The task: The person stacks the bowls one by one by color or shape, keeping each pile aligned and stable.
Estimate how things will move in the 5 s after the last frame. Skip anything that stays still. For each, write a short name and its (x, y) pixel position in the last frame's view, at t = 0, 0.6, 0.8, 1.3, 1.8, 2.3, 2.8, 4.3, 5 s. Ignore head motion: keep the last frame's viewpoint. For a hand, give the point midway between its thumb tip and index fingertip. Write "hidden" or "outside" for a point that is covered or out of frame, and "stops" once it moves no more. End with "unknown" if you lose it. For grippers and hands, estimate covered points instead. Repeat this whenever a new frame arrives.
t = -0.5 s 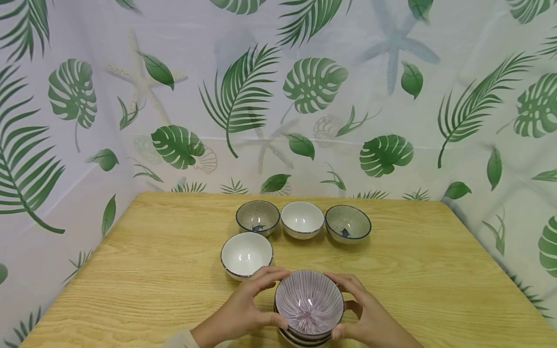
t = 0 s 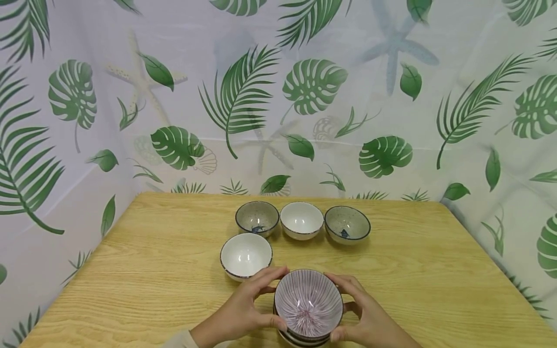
left hand: (296, 285) (294, 282) (295, 282) (296, 283) (285, 264) (256, 235) (237, 229) (241, 247) (247, 241)
right hand: (331, 290) (331, 288) (331, 288) (343, 267) (339, 261) (328, 235) (323, 226) (313, 233) (314, 236)

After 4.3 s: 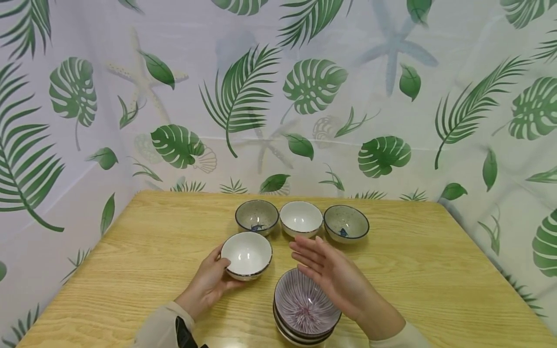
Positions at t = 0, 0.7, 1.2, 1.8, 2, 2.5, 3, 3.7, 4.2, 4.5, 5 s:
white bowl with dark rim: (246, 256) (253, 248) (262, 245) (269, 246) (270, 245) (275, 242) (287, 242) (293, 247) (300, 251) (303, 258) (308, 272)
left hand: (241, 246) (247, 239) (255, 235) (260, 234) (261, 232) (264, 225) (272, 232) (278, 240) (282, 242) (288, 245) (296, 257)
right hand: (312, 232) (314, 234) (316, 235) (310, 238) (305, 242) (304, 244) (314, 244) (324, 243) (327, 246) (331, 248) (333, 261)

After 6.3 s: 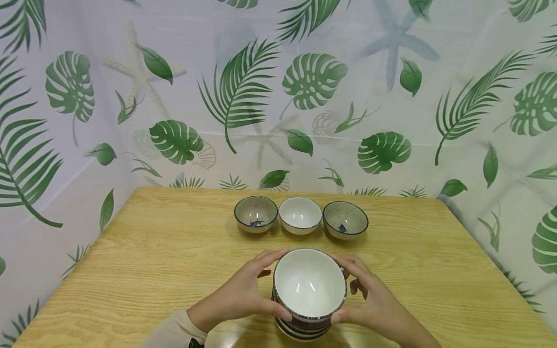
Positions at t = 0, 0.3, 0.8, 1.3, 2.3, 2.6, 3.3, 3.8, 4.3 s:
left hand: (300, 271) (299, 273) (296, 275) (297, 276) (297, 276) (297, 276) (297, 275) (289, 242) (280, 207)
right hand: (333, 276) (332, 277) (329, 280) (329, 280) (329, 280) (330, 280) (331, 279) (348, 242) (343, 221)

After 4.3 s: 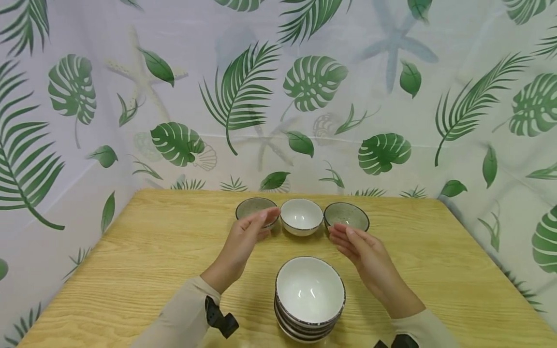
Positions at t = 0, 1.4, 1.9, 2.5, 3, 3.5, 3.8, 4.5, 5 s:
white bowl with speckled rim: (301, 217) (301, 217) (301, 217) (301, 217) (301, 217) (301, 219) (302, 222) (304, 229) (309, 221)
left hand: (282, 208) (274, 211) (273, 213) (274, 219) (275, 222) stops
right hand: (345, 222) (321, 226) (317, 223) (316, 223) (314, 223) (316, 224) (316, 227) (323, 231) (328, 226)

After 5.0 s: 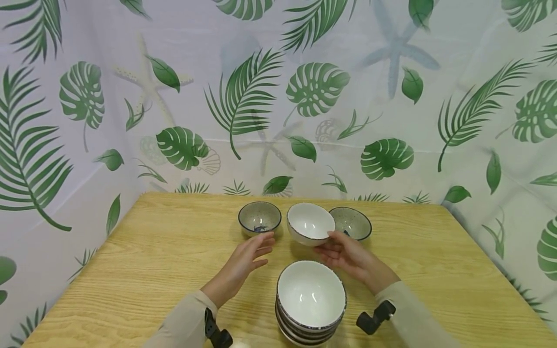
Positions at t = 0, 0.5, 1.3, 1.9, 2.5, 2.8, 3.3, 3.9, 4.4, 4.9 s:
white bowl with speckled rim: (311, 224) (309, 225) (304, 229) (305, 230) (306, 228) (309, 229) (311, 233) (311, 243) (313, 261) (313, 274)
left hand: (278, 227) (278, 221) (288, 223) (290, 227) (293, 225) (295, 226) (297, 231) (297, 235) (300, 247) (299, 260)
right hand: (330, 230) (331, 228) (328, 232) (331, 230) (334, 222) (335, 227) (337, 231) (339, 236) (340, 247) (338, 259)

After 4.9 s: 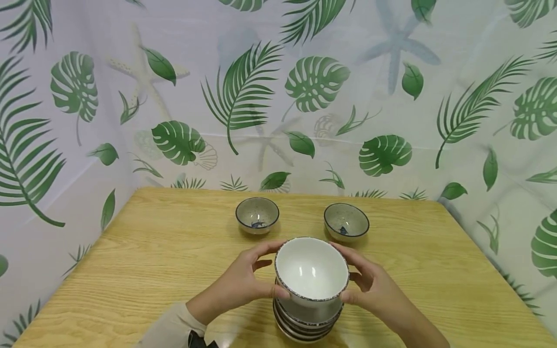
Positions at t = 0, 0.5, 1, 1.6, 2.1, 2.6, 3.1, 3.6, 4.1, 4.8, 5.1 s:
white bowl with speckled rim: (312, 271) (311, 282) stops
left hand: (298, 257) (296, 268) (297, 270) (297, 270) (297, 269) (294, 265) (256, 225) (233, 200) (237, 204) (246, 216) (252, 216)
right hand: (336, 257) (336, 269) (336, 272) (337, 272) (345, 253) (350, 239) (355, 238) (354, 225) (349, 216) (348, 214) (345, 216)

